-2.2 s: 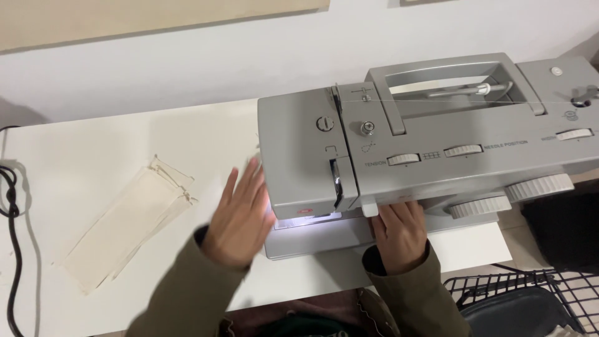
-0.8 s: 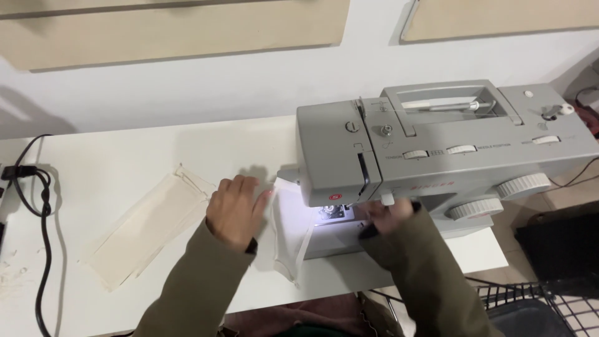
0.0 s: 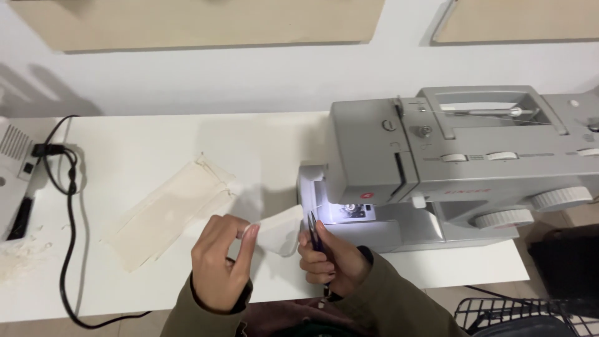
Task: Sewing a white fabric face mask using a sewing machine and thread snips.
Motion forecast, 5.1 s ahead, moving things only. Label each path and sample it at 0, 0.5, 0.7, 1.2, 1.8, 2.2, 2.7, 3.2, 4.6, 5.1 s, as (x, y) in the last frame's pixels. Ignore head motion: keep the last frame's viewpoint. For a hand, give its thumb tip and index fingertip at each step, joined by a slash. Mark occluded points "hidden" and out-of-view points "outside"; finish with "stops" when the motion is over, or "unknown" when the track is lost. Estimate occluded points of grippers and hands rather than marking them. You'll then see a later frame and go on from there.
white fabric face mask piece: (280, 231) (269, 244) (268, 248) (279, 275) (276, 260) (283, 266) (272, 287) (258, 273) (248, 303) (254, 306)
dark thread snips: (317, 245) (310, 248) (319, 251) (310, 247) (320, 286) (304, 295) (329, 248) (298, 245) (267, 257) (273, 282)
left hand: (254, 227)/(249, 235) (248, 239)/(243, 246) (250, 247)/(243, 249) (257, 272)/(252, 271) (268, 290)/(265, 291) (274, 300)/(271, 301) (243, 313)/(239, 320) (79, 259)/(83, 255) (238, 289)/(236, 287) (244, 289)/(239, 280)
right hand: (321, 220)/(306, 243) (306, 220)/(304, 249) (315, 220)/(307, 244) (291, 246)/(297, 258) (321, 260)/(306, 276) (302, 275)/(305, 308) (313, 253)/(305, 239) (269, 253)/(265, 247) (246, 271)/(244, 261) (256, 291)/(268, 289)

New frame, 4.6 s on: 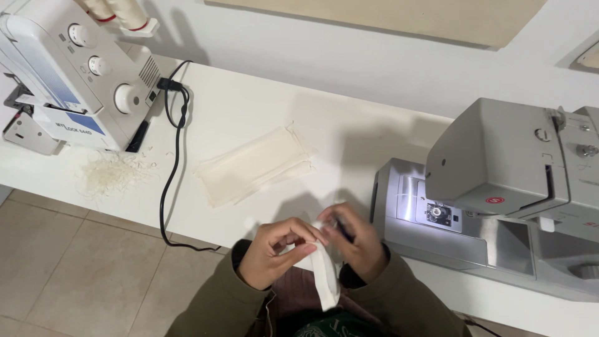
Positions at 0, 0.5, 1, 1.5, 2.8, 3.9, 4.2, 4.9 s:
white fabric face mask piece: (319, 267) (324, 272) (322, 274) (320, 254) (320, 260) (320, 249) (310, 228) (314, 275)
dark thread snips: (343, 231) (342, 256) (335, 254) (341, 252) (338, 256) (355, 235) (351, 229) (343, 267)
left hand: (315, 251)/(314, 248) (320, 252)/(318, 243) (318, 252)/(317, 244) (310, 240)/(311, 234) (317, 247)/(317, 242) (315, 245)/(312, 238) (291, 235)/(288, 233) (312, 262)/(318, 243)
right hand: (321, 238)/(319, 229) (327, 259)/(334, 262) (327, 256)/(331, 266) (334, 254)/(338, 256) (327, 259)/(338, 268) (329, 240)/(331, 233) (354, 223)/(351, 196) (327, 276)/(326, 266)

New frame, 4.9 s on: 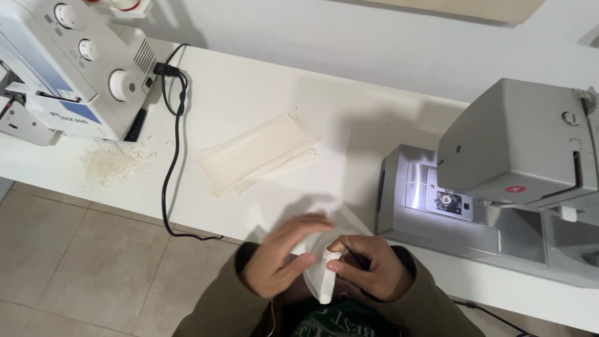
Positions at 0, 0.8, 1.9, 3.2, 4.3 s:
white fabric face mask piece: (320, 265) (339, 288) (339, 281) (339, 279) (350, 268)
dark thread snips: (350, 256) (366, 259) (371, 267) (359, 262) (396, 268)
left hand: (319, 253)/(324, 234) (346, 277)/(340, 270) (341, 268)/(338, 259) (342, 268)/(342, 260) (311, 205)/(313, 201)
right hand: (333, 266)/(332, 256) (350, 260)/(345, 265) (354, 271)/(360, 257) (348, 265)/(358, 257) (369, 271)/(373, 259)

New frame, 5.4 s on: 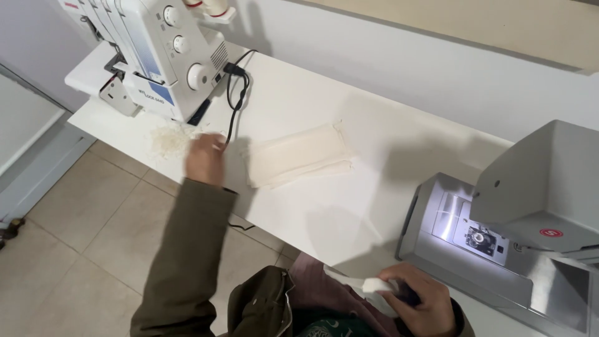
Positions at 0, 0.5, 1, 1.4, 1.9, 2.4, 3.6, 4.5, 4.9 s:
white fabric face mask piece: (367, 288) (376, 274) (375, 256) (381, 290) (373, 278) (378, 278) (387, 287) (387, 294) (388, 297)
dark thread snips: (404, 293) (397, 276) (431, 300) (443, 300) stops
left hand: (219, 147)/(220, 138) (374, 273)/(378, 264) (362, 241)/(379, 241) (370, 308)/(400, 315) (361, 269)/(380, 269) (366, 283)/(377, 240) (374, 285)/(376, 274) (374, 295)/(375, 286) (386, 300)/(385, 281)
right hand: (381, 296)/(383, 278) (384, 279)/(396, 254) (435, 311)/(434, 283) (425, 267)/(365, 261) (404, 279)/(382, 263) (395, 289)/(382, 277) (394, 296)/(409, 266) (396, 305)/(398, 274) (396, 298)/(406, 273)

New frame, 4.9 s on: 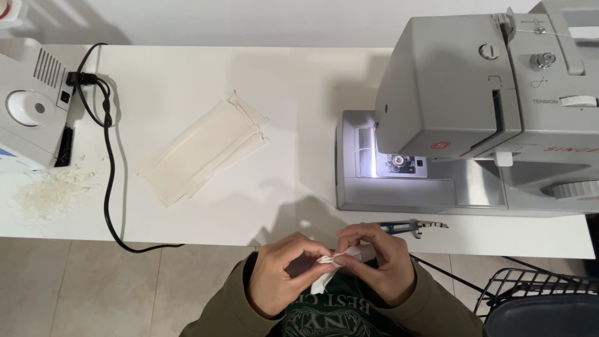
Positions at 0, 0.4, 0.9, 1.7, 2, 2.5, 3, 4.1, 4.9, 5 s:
white fabric face mask piece: (332, 264) (331, 262) (331, 268) (327, 257) (336, 264) (353, 248) (357, 243) (371, 222) (379, 185) (381, 183)
left hand: (330, 269)/(323, 252) (330, 268)/(316, 257) (332, 262)/(326, 255) (320, 244)/(320, 236) (327, 246)/(329, 239) (352, 249)/(345, 216) (357, 257)/(340, 230) (362, 212)/(357, 189) (362, 146)/(365, 137) (364, 149)/(367, 145)
right hand: (343, 259)/(344, 232) (343, 258)/(347, 236) (340, 262)/(342, 242) (360, 272)/(358, 265) (363, 271)/(372, 250) (368, 247)/(368, 220) (368, 241)/(370, 223) (401, 207)/(406, 193) (419, 182)/(415, 168) (419, 184)/(414, 169)

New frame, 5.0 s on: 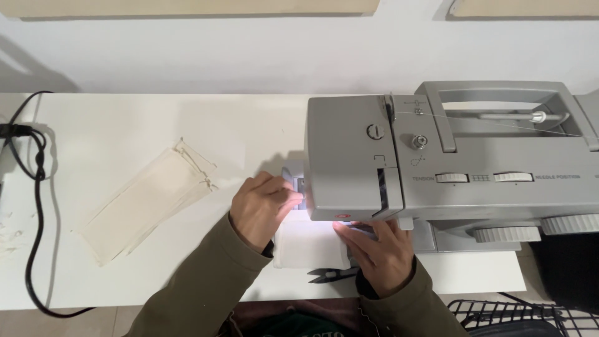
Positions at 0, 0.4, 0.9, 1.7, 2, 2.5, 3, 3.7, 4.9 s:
white fabric face mask piece: (310, 239) (309, 236) (317, 227) (309, 208) stops
left hand: (295, 202)/(297, 199) (256, 165)/(257, 167) (310, 235)/(315, 215) (329, 239)/(327, 207) (329, 236)/(329, 200) (329, 240)/(329, 211) (328, 238)/(332, 210) (326, 240)/(332, 210) (321, 260)/(327, 222)
right hand: (346, 238)/(339, 224) (348, 232)/(338, 219) (347, 226)/(347, 222) (371, 200)/(375, 181) (375, 196)/(379, 179) (379, 196)/(384, 179) (434, 234)/(415, 213) (409, 224)/(401, 219) (358, 246)/(341, 224)

